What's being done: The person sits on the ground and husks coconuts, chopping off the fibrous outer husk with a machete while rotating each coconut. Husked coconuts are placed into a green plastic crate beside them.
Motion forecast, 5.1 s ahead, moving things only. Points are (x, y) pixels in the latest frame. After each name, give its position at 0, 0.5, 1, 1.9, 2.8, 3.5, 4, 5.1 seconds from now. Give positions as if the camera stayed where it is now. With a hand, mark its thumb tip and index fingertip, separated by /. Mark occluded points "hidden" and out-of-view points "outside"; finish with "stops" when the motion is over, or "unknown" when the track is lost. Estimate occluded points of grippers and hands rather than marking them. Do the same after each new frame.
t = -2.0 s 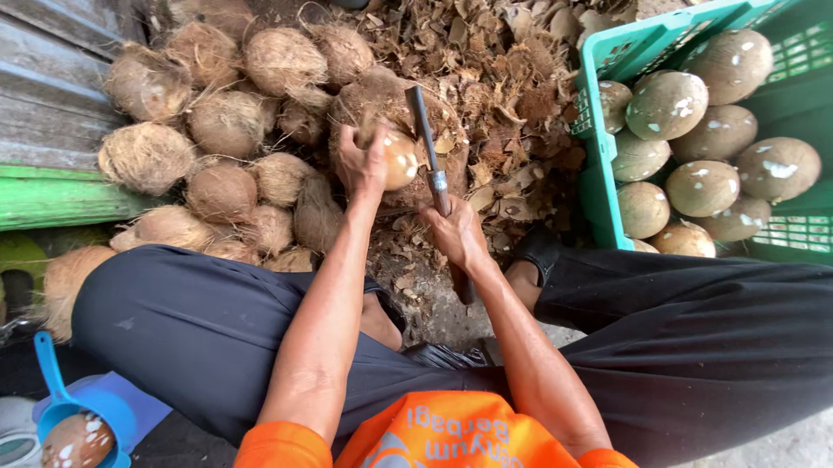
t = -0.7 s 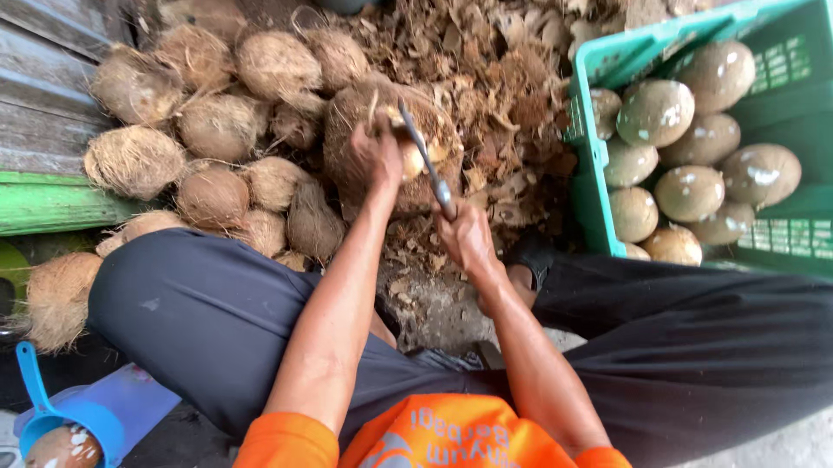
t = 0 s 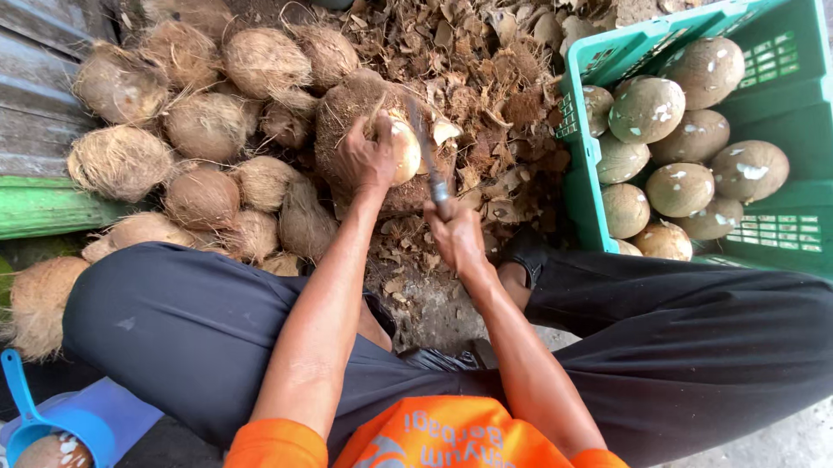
partly husked pale coconut: (393, 149) (396, 154) (395, 154) (384, 157) (373, 162) (387, 154) stops
machete with wooden handle: (436, 186) (453, 181) (452, 174) (438, 182) (450, 171) (468, 168) (436, 183) (435, 180)
left hand: (380, 110)/(372, 123) (382, 116)/(383, 129) (378, 120)/(382, 133) (375, 124)/(368, 140) (358, 121)/(354, 137) (375, 121)/(374, 122) (379, 121)/(383, 128) (385, 119)/(385, 120)
right hand: (434, 203)/(439, 224) (436, 210)/(442, 223) (435, 205)/(440, 221) (419, 204)/(428, 226) (425, 199)/(424, 210) (442, 195)/(452, 218) (429, 205)/(429, 220) (423, 207)/(429, 221)

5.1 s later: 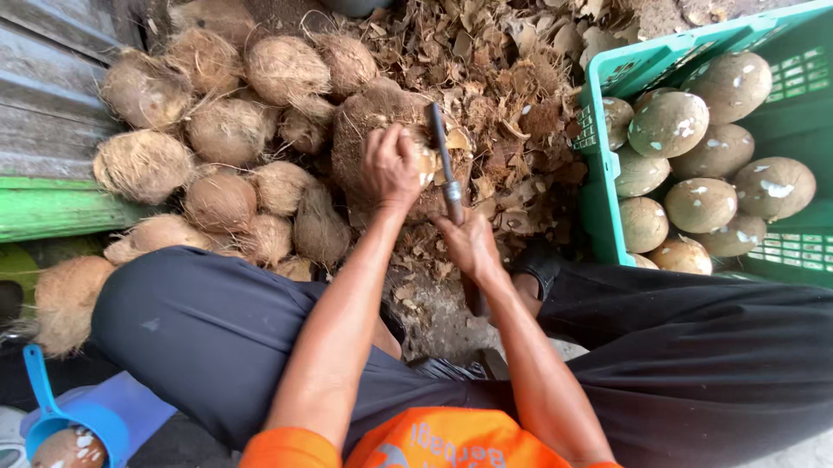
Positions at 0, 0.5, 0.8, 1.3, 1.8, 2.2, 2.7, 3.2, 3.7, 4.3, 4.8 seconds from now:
left hand: (404, 130)/(403, 130) (400, 136)/(400, 132) (404, 131)/(389, 135) (390, 126)/(394, 140) (385, 131)/(393, 144) (382, 133)/(387, 143) (383, 132)/(389, 141) (394, 130)/(399, 138) (388, 134)/(386, 138) (388, 137)/(387, 139) (381, 139)/(387, 145)

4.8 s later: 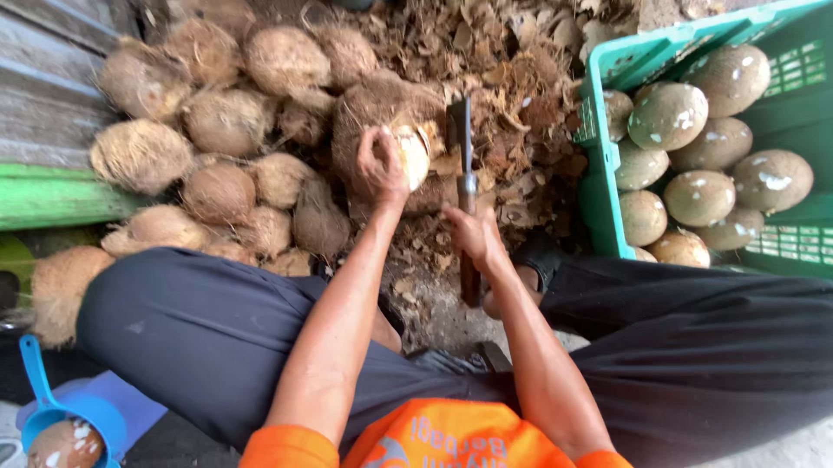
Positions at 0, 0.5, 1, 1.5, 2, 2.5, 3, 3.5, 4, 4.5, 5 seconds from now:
machete with wooden handle: (467, 186) (460, 187) (453, 186) (446, 192) (450, 191) (452, 190) (464, 183) (439, 191) (458, 191) (468, 178) (443, 194)
left hand: (381, 126)/(387, 134) (386, 128)/(387, 133) (384, 119)/(376, 143) (383, 123)/(378, 141) (389, 125)/(382, 138) (394, 123)/(384, 133) (402, 141)/(379, 133) (386, 123)/(375, 140) (390, 125)/(374, 131) (391, 133)/(374, 133) (395, 125)/(368, 128)

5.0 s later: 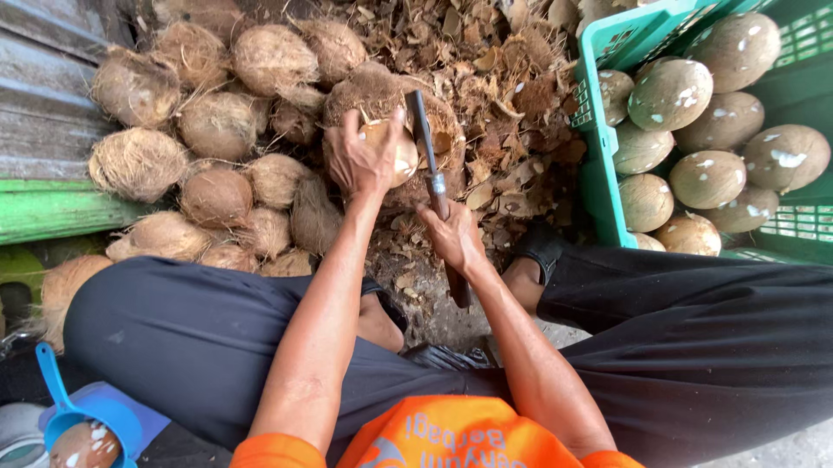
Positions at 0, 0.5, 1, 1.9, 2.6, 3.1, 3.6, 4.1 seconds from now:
partly husked pale coconut: (387, 153) (386, 152) (388, 150) (384, 152) (376, 169) (380, 159) stops
machete with wooden handle: (437, 186) (438, 189) (440, 185) (439, 191) (466, 166) (439, 182) (445, 167) (441, 188)
left hand: (387, 118)/(361, 122) (387, 116)/(368, 125) (385, 115)/(369, 128) (384, 121)/(369, 122) (375, 132)/(365, 139) (359, 122)/(367, 141) (357, 127)/(365, 142) (397, 150)/(365, 122)
right hand: (422, 206)/(431, 224) (424, 210)/(428, 222) (422, 210)/(428, 224) (426, 216)/(429, 225) (450, 189)/(461, 194) (425, 210)/(422, 215) stops

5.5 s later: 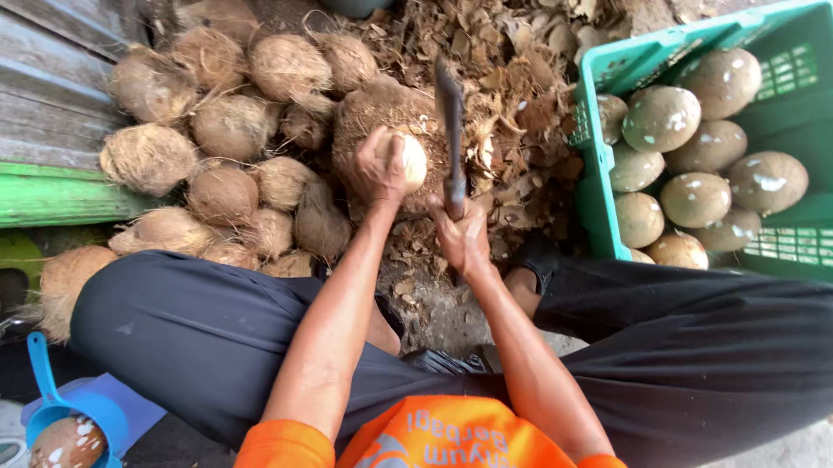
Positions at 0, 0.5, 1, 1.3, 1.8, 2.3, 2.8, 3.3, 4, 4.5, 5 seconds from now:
machete with wooden handle: (456, 179) (444, 189) (447, 188) (431, 199) (443, 198) (439, 201) (442, 193) (443, 199) (462, 180) (454, 174) (445, 181)
right hand: (435, 203)/(440, 223) (432, 208)/(441, 226) (430, 207)/(437, 226) (421, 218)/(428, 236) (426, 217)/(429, 224) (423, 221)/(435, 240) (438, 213)/(437, 229) (434, 227)/(437, 234) (443, 205)/(446, 216) (435, 206)/(438, 220) (430, 208)/(430, 217)

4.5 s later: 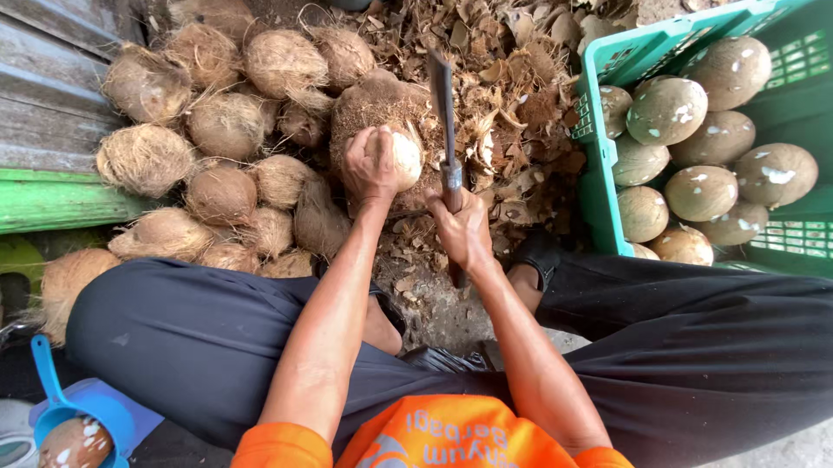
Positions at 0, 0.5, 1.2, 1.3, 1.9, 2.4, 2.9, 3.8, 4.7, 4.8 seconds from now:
machete with wooden handle: (452, 172) (443, 179) (459, 174) (458, 172) (438, 188) (438, 186) (439, 188) (439, 187) (455, 165) (440, 184)
left hand: (400, 136)/(382, 121) (388, 130)/(381, 130) (386, 130)/(379, 133) (378, 125)/(382, 139) (390, 125)/(389, 133) (390, 125)/(390, 133) (387, 126)/(389, 128) (391, 125)/(393, 132) (386, 123)/(382, 129) (383, 124)/(376, 126)
right hand: (433, 205)/(436, 219) (428, 207)/(428, 216) (445, 201)/(451, 210) (443, 197)/(451, 211) (428, 205)/(436, 220) (427, 206)/(429, 216) (432, 205)/(435, 214) (436, 210)/(438, 222) (429, 193)/(437, 214) (422, 201)/(427, 214)

